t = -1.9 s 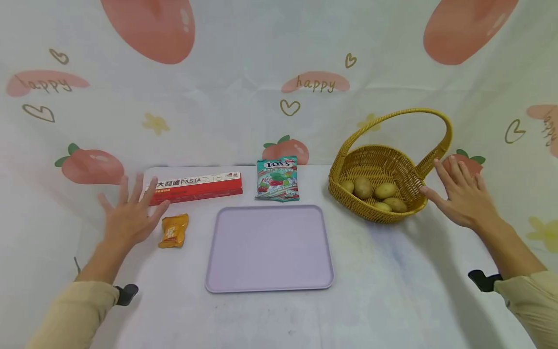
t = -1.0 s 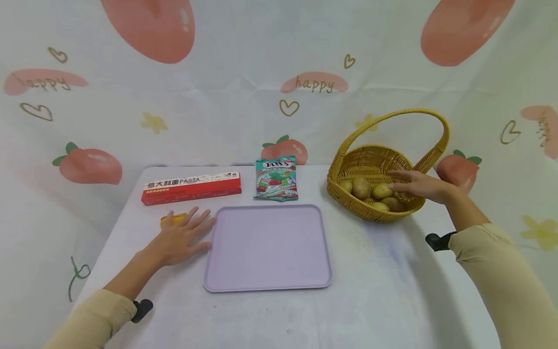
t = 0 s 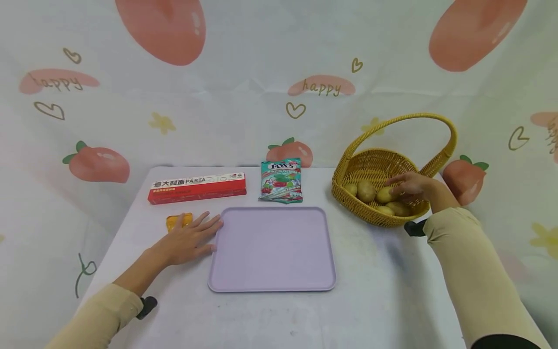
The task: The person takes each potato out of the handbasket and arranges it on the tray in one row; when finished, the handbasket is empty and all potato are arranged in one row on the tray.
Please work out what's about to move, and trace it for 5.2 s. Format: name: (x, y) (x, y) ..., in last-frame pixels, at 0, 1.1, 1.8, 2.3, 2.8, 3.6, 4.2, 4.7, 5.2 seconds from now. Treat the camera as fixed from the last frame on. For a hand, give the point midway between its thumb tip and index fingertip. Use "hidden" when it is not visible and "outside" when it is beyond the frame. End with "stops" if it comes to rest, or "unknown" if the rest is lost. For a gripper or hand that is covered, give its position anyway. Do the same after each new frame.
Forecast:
yellow oval potato: (386, 195) (351, 200) (269, 214) (238, 219) stops
right hand: (388, 189) (349, 196) (265, 212) (234, 216) (234, 215) (319, 198) (386, 195) (392, 204) (392, 202)

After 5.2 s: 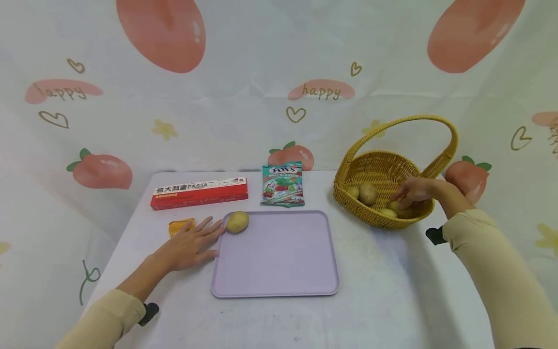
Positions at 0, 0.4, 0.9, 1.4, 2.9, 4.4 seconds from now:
brown oblong potato: (400, 208) (393, 196) (352, 199) (299, 209) (259, 225) (259, 225)
right hand: (394, 205) (389, 189) (348, 193) (294, 204) (267, 215) (386, 202)

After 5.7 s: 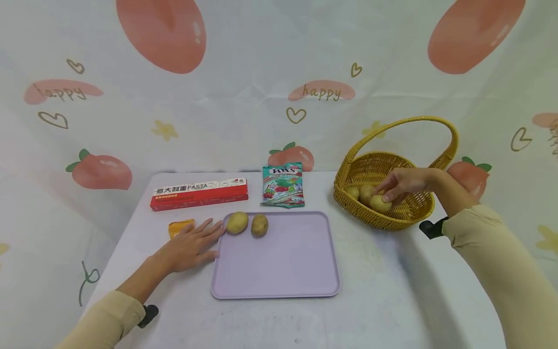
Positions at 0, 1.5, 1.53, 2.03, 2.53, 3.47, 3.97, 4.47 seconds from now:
small round yellow potato: (380, 203) (278, 223) stops
right hand: (378, 199) (275, 220) (274, 220) (278, 218) (311, 204) (369, 177) (370, 182) (365, 185)

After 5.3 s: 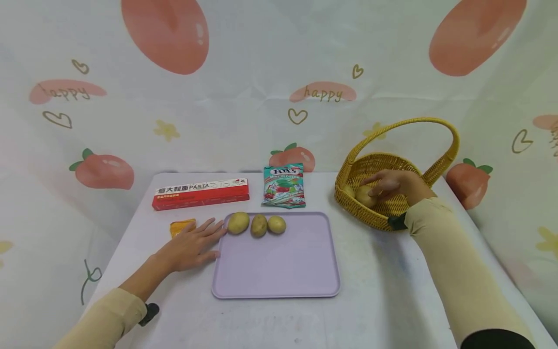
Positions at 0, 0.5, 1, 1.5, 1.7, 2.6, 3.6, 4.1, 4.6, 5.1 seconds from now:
large tan potato: (366, 196) (368, 194) (332, 212) (300, 226) stops
right hand: (364, 191) (366, 188) (328, 208) (296, 220) (292, 222) (324, 201) (351, 183) (347, 185) (346, 187) (354, 185)

